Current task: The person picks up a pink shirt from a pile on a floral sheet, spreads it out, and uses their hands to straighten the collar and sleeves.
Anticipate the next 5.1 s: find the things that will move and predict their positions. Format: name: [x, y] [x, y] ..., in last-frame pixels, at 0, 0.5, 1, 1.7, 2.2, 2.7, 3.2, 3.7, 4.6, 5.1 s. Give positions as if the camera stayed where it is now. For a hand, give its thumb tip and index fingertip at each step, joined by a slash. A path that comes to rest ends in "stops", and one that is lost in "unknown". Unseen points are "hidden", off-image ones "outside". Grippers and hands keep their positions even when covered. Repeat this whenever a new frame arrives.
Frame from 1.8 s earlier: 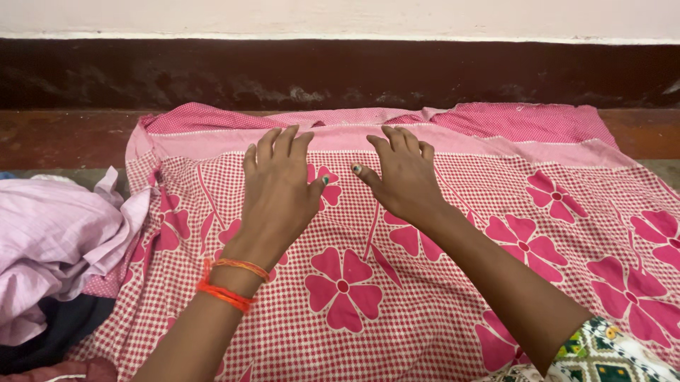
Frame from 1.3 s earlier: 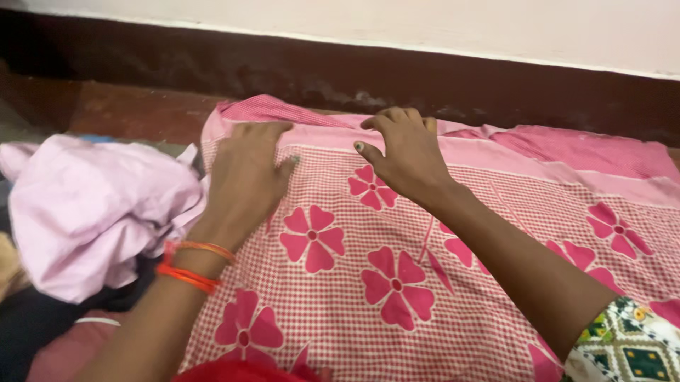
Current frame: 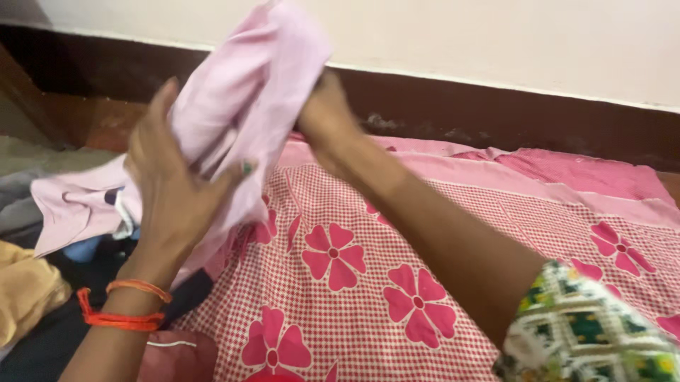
light pink button-up shirt: [236, 133] [385, 115] [471, 171] [405, 278] [401, 280] [394, 281] [368, 269] [401, 230] [430, 241] [430, 241]
blue and white striped sweater: [96, 236] [96, 236] [96, 236] [96, 236] [206, 220] [136, 179] [177, 196] stops
pink checked floral sheet: [436, 271] [436, 271] [436, 271] [436, 271] [436, 271] [436, 271] [436, 271] [436, 271] [436, 271] [328, 204]
left hand: [239, 163]/[177, 95] [303, 209]/[281, 178] [400, 37]/[402, 43] [333, 207]/[333, 203] [265, 238]/[236, 197] [139, 183]/[109, 180] [307, 219]/[297, 159] [381, 135]/[389, 118] [303, 233]/[303, 214] [218, 231]/[215, 208]

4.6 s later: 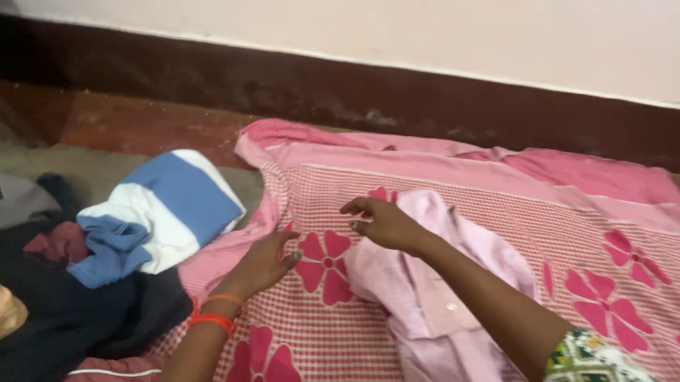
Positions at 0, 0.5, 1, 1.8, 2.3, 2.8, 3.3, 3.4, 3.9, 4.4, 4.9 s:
light pink button-up shirt: [446, 286] [446, 286] [446, 286] [446, 286] [446, 286] [428, 294] [426, 296] [432, 292] [442, 255] [521, 198] [447, 185]
blue and white striped sweater: [159, 214] [159, 214] [144, 194] [36, 188] outside stops
pink checked floral sheet: [436, 255] [339, 223] [321, 225] [251, 217] [180, 209] outside stops
left hand: [302, 253]/[301, 230] [205, 248]/[201, 222] [156, 224]/[136, 218] [94, 224]/[45, 214] [135, 193]/[83, 167] [388, 286]/[380, 257] [386, 259]/[386, 261] [399, 238]/[400, 237] [390, 60]/[403, 54] [474, 181]/[425, 138] [397, 14]/[410, 4]
right hand: [353, 223]/[344, 210] [249, 200]/[254, 191] [221, 212]/[238, 186] [129, 224]/[131, 210] [159, 240]/[151, 224] [434, 267]/[437, 245] [411, 295]/[427, 266] [418, 282]/[435, 251] [449, 221]/[450, 212] [533, 32]/[517, 21] [539, 117]/[534, 97]

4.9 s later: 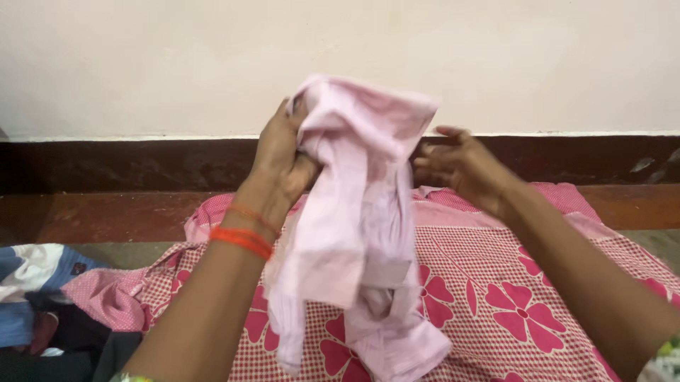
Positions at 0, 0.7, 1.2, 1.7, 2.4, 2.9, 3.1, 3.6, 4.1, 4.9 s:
light pink button-up shirt: [356, 218] [368, 236] [388, 211] [364, 221] [382, 263] [357, 264] [355, 261] [418, 166] [378, 167] [379, 184]
left hand: [308, 98]/[318, 90] [296, 122]/[310, 128] [329, 231]/[330, 227] [345, 188]/[352, 174] [300, 188]/[286, 163] [376, 151]/[361, 150] [358, 137]/[346, 142] outside [336, 38]/[320, 31] [184, 3]/[194, 17]
right hand: [430, 156]/[430, 139] [417, 191]/[405, 179] [428, 103]/[420, 88] [432, 238]/[397, 218] [447, 152]/[434, 141] [383, 196]/[390, 183] [368, 234]/[365, 221] [455, 0]/outside [489, 68]/[483, 51] [577, 30]/[574, 15]

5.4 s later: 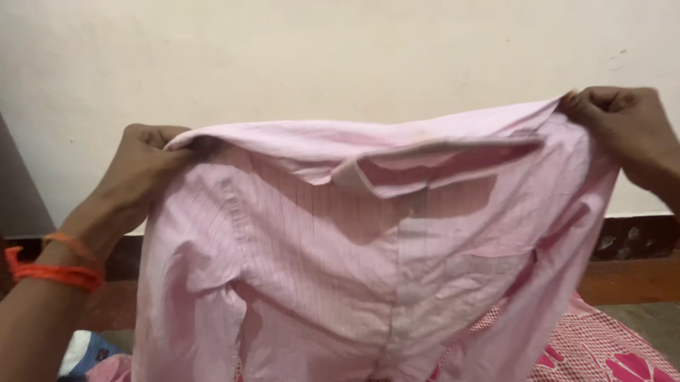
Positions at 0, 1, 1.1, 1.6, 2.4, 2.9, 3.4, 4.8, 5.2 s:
light pink button-up shirt: [367, 260] [369, 344] [369, 357] [371, 363] outside [381, 377] [381, 377] outside outside
left hand: [207, 151]/[214, 150] [292, 272]/[272, 254] [315, 299]/[298, 275] outside/[299, 361] [322, 378]/[322, 362] [361, 339]/[368, 314] [361, 349]/[366, 317] outside [355, 362]/[361, 363]
right hand: [572, 98]/[558, 113] [424, 270]/[435, 253] [413, 295]/[421, 277] [449, 378]/[440, 356] outside [382, 341]/[374, 324] [378, 327]/[375, 317] outside/[387, 378] [364, 366]/[360, 351]

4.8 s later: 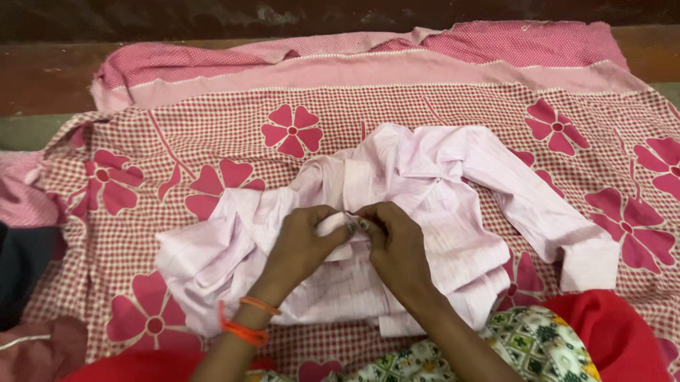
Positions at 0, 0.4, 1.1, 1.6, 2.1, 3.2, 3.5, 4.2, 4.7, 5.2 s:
light pink button-up shirt: [377, 233] [381, 232] [367, 235] [365, 238] stops
left hand: [350, 229]/[345, 224] [321, 197]/[328, 197] [322, 197]/[329, 206] [349, 206]/[339, 200] [337, 203]/[339, 202] [342, 217]/[334, 204] [340, 211]/[336, 198] [299, 179]/[287, 170] [343, 197]/[339, 195] [330, 185]/[349, 203]
right hand: [367, 220]/[362, 212] [333, 200]/[327, 183] [342, 197]/[337, 193] [347, 192]/[339, 197] [351, 193]/[347, 197] [343, 198]/[345, 198] [347, 189]/[341, 200] [395, 158]/[381, 168] [358, 164]/[357, 162] [351, 194]/[351, 180]

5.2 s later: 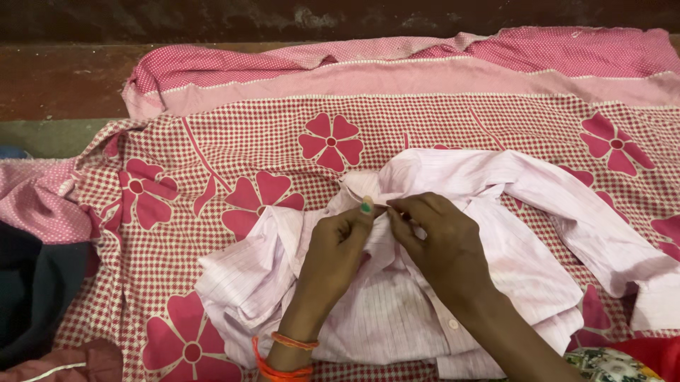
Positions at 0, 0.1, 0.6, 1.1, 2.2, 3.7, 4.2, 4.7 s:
left hand: [368, 206]/[386, 225] [381, 215]/[389, 211] [375, 222]/[373, 214] [370, 231]/[368, 216] [381, 226]/[377, 213] [398, 235]/[382, 220] [389, 220]/[383, 220] [381, 223]/[379, 213]
right hand: [393, 217]/[393, 202] [396, 218]/[398, 206] [398, 210]/[399, 211] [390, 213]/[388, 224] [383, 198]/[379, 212] [392, 210]/[397, 213] [402, 205]/[398, 220] [389, 198]/[393, 212]

